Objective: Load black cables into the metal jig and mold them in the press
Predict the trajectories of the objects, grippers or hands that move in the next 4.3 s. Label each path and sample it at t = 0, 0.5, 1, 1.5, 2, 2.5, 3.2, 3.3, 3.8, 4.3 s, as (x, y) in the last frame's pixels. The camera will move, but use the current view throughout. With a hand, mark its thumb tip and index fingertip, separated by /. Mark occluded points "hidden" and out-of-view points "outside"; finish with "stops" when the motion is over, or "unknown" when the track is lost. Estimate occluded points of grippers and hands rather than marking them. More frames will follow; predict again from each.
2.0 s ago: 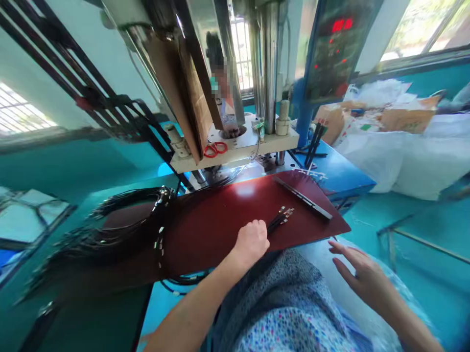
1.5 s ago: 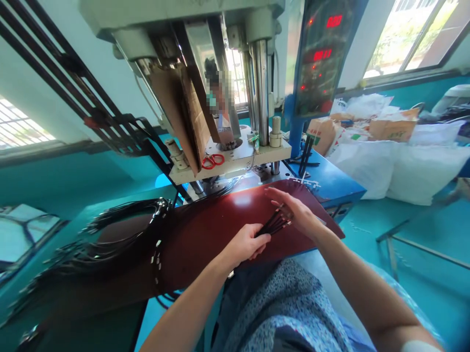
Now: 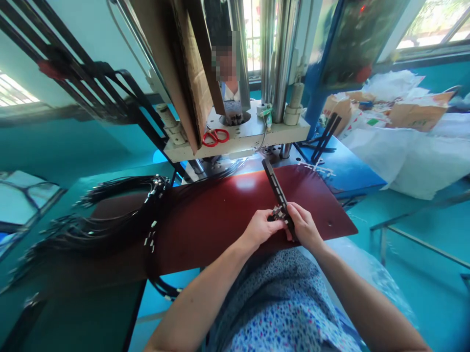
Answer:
dark metal jig bar: (279, 197) (283, 195) (273, 198) (275, 197) (273, 197) (273, 198) (273, 200) stops
bunch of black cables with metal plugs: (273, 217) (263, 209) (269, 212) (259, 203) (264, 208) (254, 202) (256, 244) stops
left hand: (288, 223)/(287, 229) (275, 207)/(274, 216) (280, 215)/(279, 221) (270, 203)/(265, 206) (281, 210)/(273, 214) (270, 201)/(267, 206) (276, 203)/(268, 209) (277, 204)/(269, 209) (275, 205)/(267, 209) (268, 201)/(262, 203)
right hand: (286, 205)/(280, 210) (289, 204)/(281, 202) (282, 208)/(276, 198) (285, 206)/(277, 197) (283, 208)/(276, 198) (283, 208)/(276, 198) (283, 208)/(275, 199) (283, 208)/(275, 200) (283, 208)/(276, 199) (279, 211)/(274, 200)

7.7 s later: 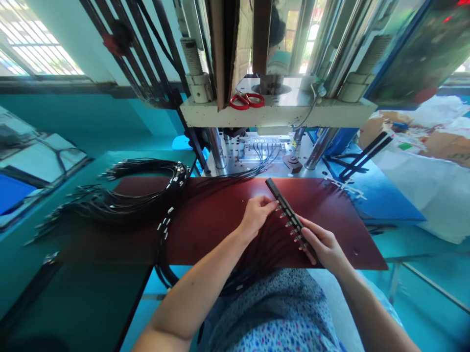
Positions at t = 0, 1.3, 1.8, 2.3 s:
bunch of black cables with metal plugs: (263, 256) (265, 226) stops
bunch of black cables with metal plugs: (219, 182) (219, 182) (225, 182) (228, 188)
left hand: (279, 202)/(275, 207) (255, 180)/(251, 169) (248, 178)/(251, 172) (262, 185)/(259, 181)
right hand: (301, 229)/(293, 216) (284, 133)/(285, 136) unknown

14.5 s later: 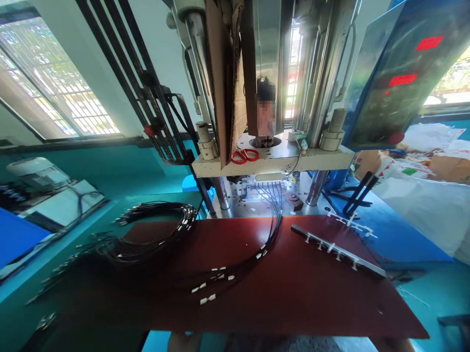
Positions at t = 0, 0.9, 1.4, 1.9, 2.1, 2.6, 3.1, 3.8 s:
right hand: (367, 316)/(362, 299) (364, 320)/(366, 317) (363, 319)/(363, 319) (360, 287)/(352, 277) (330, 251)/(327, 244) unknown

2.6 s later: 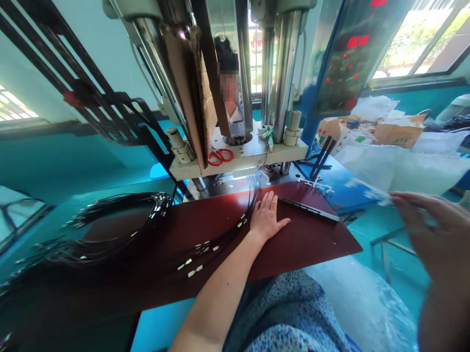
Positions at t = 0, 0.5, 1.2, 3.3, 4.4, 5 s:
dark metal jig bar: (307, 208) (307, 208) (307, 208) (307, 208) (307, 208) (297, 205)
bunch of black cables with metal plugs: hidden hidden hidden outside (286, 234) (281, 222)
left hand: (288, 220)/(278, 196) (247, 252)/(247, 235) outside outside (284, 240)/(285, 233) (292, 217)/(287, 222)

